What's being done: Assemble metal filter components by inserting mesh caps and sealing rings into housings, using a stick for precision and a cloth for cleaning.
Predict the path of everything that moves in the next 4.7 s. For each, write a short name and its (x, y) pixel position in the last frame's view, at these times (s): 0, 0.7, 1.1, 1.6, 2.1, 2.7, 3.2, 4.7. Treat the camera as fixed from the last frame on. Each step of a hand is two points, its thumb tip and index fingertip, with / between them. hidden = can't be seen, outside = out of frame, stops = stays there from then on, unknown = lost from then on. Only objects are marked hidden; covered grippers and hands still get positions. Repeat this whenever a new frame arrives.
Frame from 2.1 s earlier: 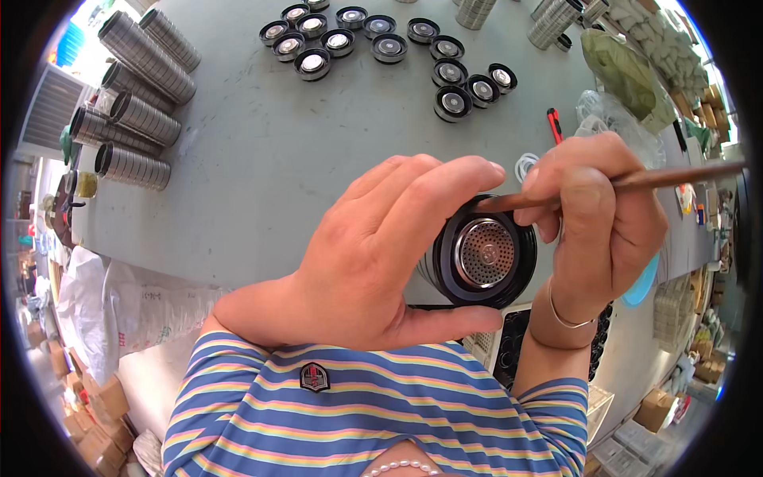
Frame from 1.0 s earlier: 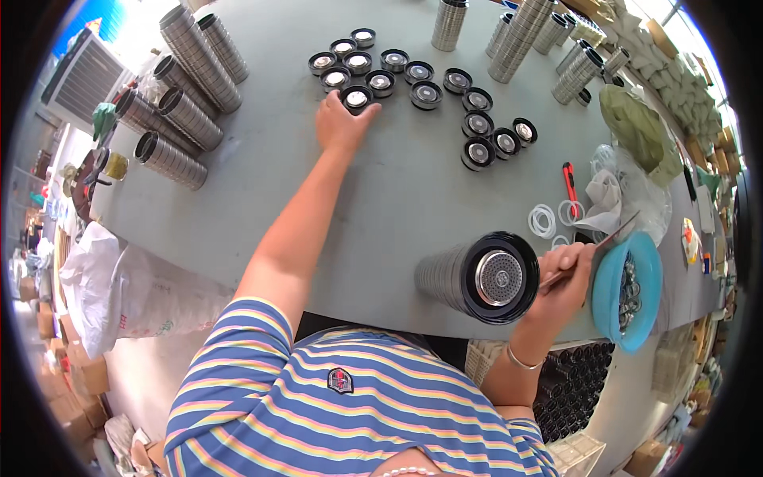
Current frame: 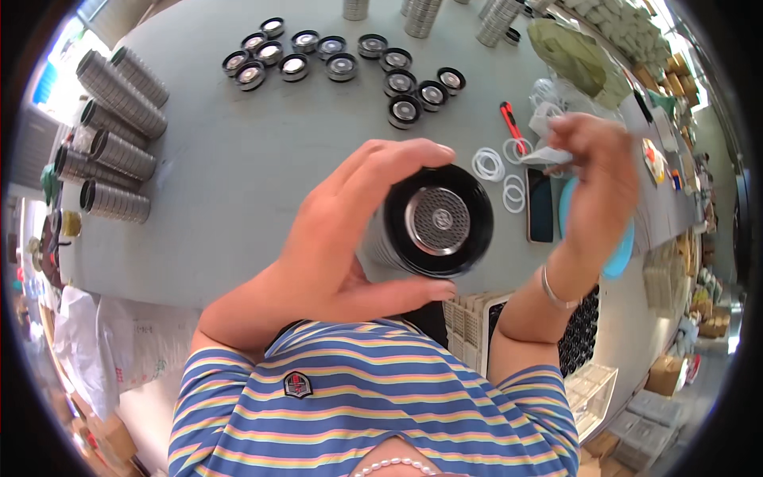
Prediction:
brown wooden stick: (552, 170) (520, 142) (610, 146) (506, 75) (628, 203) (589, 205) (617, 163) hidden
tall stack of metal filter housings: (399, 233) (399, 233) (399, 233) (408, 237) (420, 242) (420, 244) (429, 242) (224, 180)
black-rimmed filter housing: (438, 221) (443, 223) (431, 231) (387, 246) (401, 243) (375, 246) (395, 244) (160, 176)
white sealing ring: (488, 163) (488, 163) (530, 178) hidden hidden hidden hidden hidden
left hand: (438, 287)/(436, 148) (440, 298)/(410, 152) (444, 294)/(415, 158) (450, 287)/(433, 155) (448, 284)/(440, 185) (459, 277)/(444, 158) (460, 282)/(451, 146) (229, 236)/(186, 216)
right hand: (600, 137)/(569, 152) (509, 161)/(508, 161) (552, 168)/(548, 169) (470, 184)/(487, 178) (573, 213)/(546, 187) (476, 225)/(465, 195) (562, 159)/(540, 202) (160, 222)/(123, 160)

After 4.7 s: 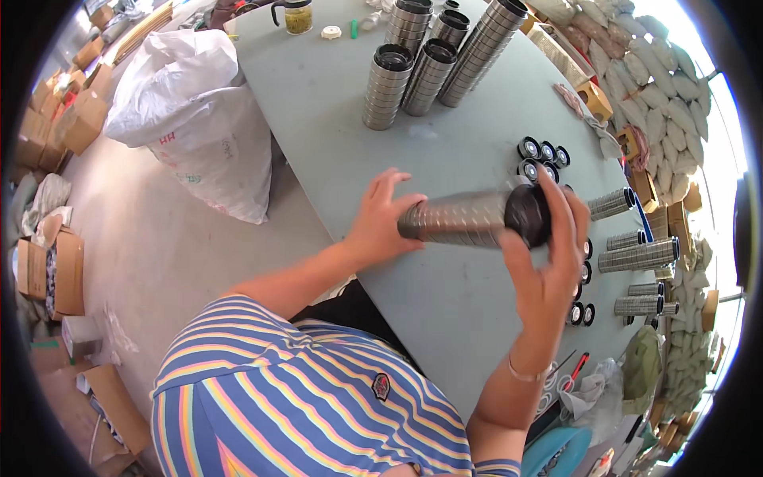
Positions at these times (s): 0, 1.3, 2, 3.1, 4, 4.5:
tall stack of metal filter housings: (475, 219) (377, 33) (366, 43) (462, 35) (462, 35) hidden
black-rimmed filter housing: (528, 215) outside outside hidden hidden hidden
black-rimmed filter housing: (556, 183) (556, 183) (556, 183) (556, 183) (540, 278) (528, 295)
black-rimmed filter housing: (539, 181) (539, 181) (539, 181) (539, 181) (531, 264) (516, 282)
black-rimmed filter housing: (572, 205) (572, 205) (572, 205) (572, 205) (571, 267) (549, 269)
black-rimmed filter housing: (538, 157) (538, 157) (538, 157) (538, 157) (533, 257) (527, 243)
black-rimmed filter housing: (555, 161) (555, 161) (555, 161) (555, 161) (548, 255) (557, 256)
black-rimmed filter housing: (571, 168) (571, 168) (571, 168) (571, 168) (550, 260) (533, 263)
left hand: (419, 238)/(424, 190) (361, 97)/(355, 70) outside (545, 125)/(542, 121) (589, 275)/(583, 278) (520, 194)/(518, 199)
right hand: (505, 238)/(548, 183) (421, 282)/(430, 268) (420, 284)/(427, 271) (391, 283)/(394, 279) (389, 268)/(388, 270) (393, 269)/(392, 267)

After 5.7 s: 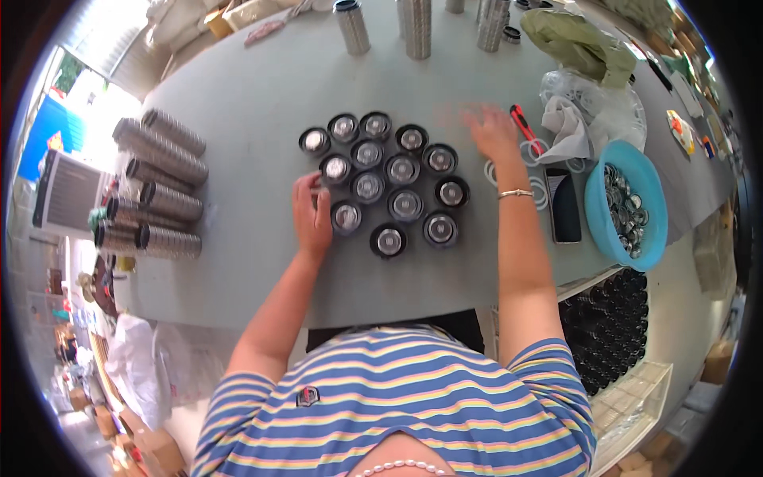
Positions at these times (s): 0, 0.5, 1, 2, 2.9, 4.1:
brown wooden stick: (502, 186) (502, 186) (502, 186) (519, 166) hidden (457, 243)
black-rimmed filter housing: (387, 241) (387, 241) (387, 241) (393, 271) stops
black-rimmed filter housing: (346, 217) (346, 217) (365, 258) (339, 242) stops
left hand: (325, 190)/(319, 175) (328, 245)/(324, 230) (365, 278)/(342, 240) (392, 292)/(389, 265) (400, 303)/(381, 261) (405, 292)/(384, 252)
right hand: (458, 117)/(470, 103) (483, 177)/(483, 164) (524, 206)/(529, 202) (534, 201)/(539, 197) (429, 276)/(423, 279) (393, 261)/(395, 258)

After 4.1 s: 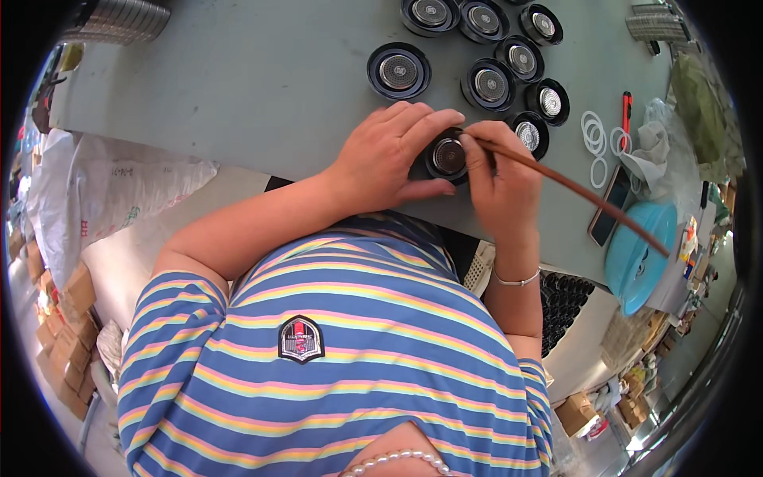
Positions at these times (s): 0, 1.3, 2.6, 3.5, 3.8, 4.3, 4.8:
brown wooden stick: (566, 182) (560, 237) (579, 182) (597, 241) (589, 235) (604, 230) (611, 185)
black-rimmed filter housing: (398, 72) (398, 79) (449, 161) (453, 162) hidden hidden hidden
black-rimmed filter housing: (429, 13) (429, 13) (429, 13) (438, 29) (465, 165) stops
left hand: (447, 185)/(456, 121) (416, 115)/(418, 51) (449, 194)/(462, 127) (458, 66)/outside (456, 201)/(489, 136) (456, 190)/(468, 140) (458, 199)/(479, 120)
right hand: (465, 141)/(470, 139) (497, 210)/(497, 206) (465, 149)/(467, 145) (574, 209)/(561, 199) (557, 198)/(550, 188) (506, 180)/(511, 184) (487, 144)/(491, 144)

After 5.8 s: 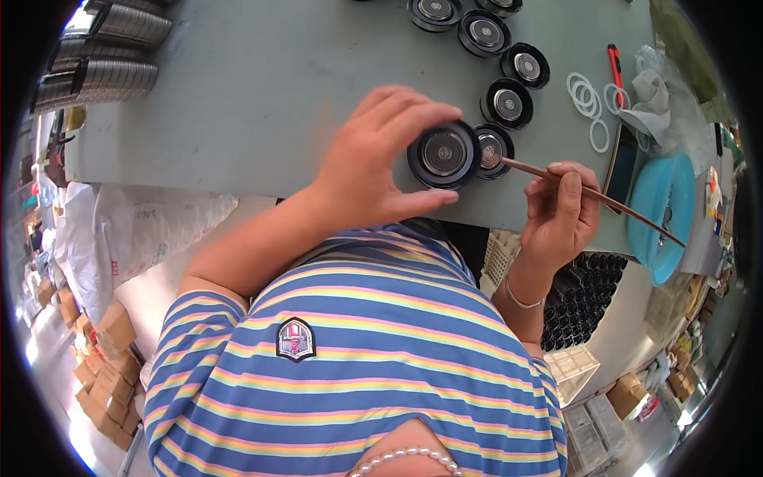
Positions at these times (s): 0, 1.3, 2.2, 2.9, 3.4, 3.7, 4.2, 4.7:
brown wooden stick: (596, 194) (599, 147) (553, 175) (559, 219) (584, 192) (598, 206) (595, 210) (588, 157)
black-rimmed filter housing: (491, 151) (491, 151) (491, 151) (511, 170) (441, 157) stops
left hand: (442, 185)/(456, 110) (443, 190)/(449, 132) (444, 195)/(445, 110) (420, 200)/(423, 118) (436, 186)/(443, 128) (441, 189)/(444, 129) (447, 202)/(440, 117) (448, 201)/(438, 107)
right hand: (575, 172)/(558, 163) (492, 151)/(497, 157) (506, 159)/(496, 157) (497, 204)/(548, 172) (558, 167)/(538, 127) (490, 149)/(495, 145) (431, 166)/(440, 156) (496, 154)/(484, 160)

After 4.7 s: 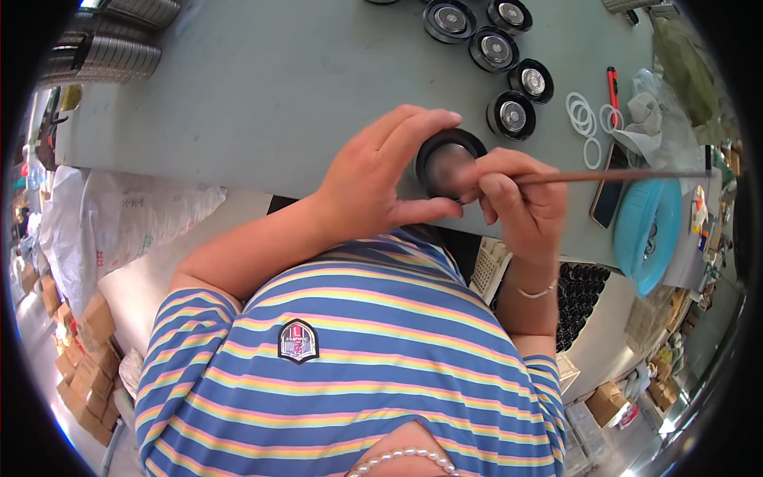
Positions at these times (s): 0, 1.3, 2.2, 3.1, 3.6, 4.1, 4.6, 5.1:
brown wooden stick: (590, 175) (568, 242) (527, 224) (625, 140) (606, 119) (629, 95) (569, 119) (524, 142)
black-rimmed filter housing: (451, 165) (437, 101) (437, 101) hidden hidden hidden hidden hidden
black-rimmed filter housing: (511, 117) (511, 117) (481, 186) (459, 104) (456, 104) (457, 103) (458, 105) hidden
black-rimmed filter housing: (531, 81) (531, 81) (531, 81) (531, 81) (531, 81) (531, 81) (531, 81) (459, 99)
white sealing ring: (593, 153) (504, 196) hidden hidden hidden hidden hidden hidden
left hand: (454, 208)/(454, 117) (421, 192)/(431, 161) (449, 215)/(465, 205) (456, 156)/(459, 78) (458, 148)/(456, 77) (460, 146)/(459, 49) (465, 154)/(454, 59) (459, 153)/(442, 45)
right hand: (507, 167)/(493, 172) (533, 187)/(556, 193) (498, 176)/(511, 175) (572, 97)/(540, 93) (482, 109)/(486, 117) (495, 72)/(511, 89) (546, 86)/(568, 84) (456, 143)/(510, 98)

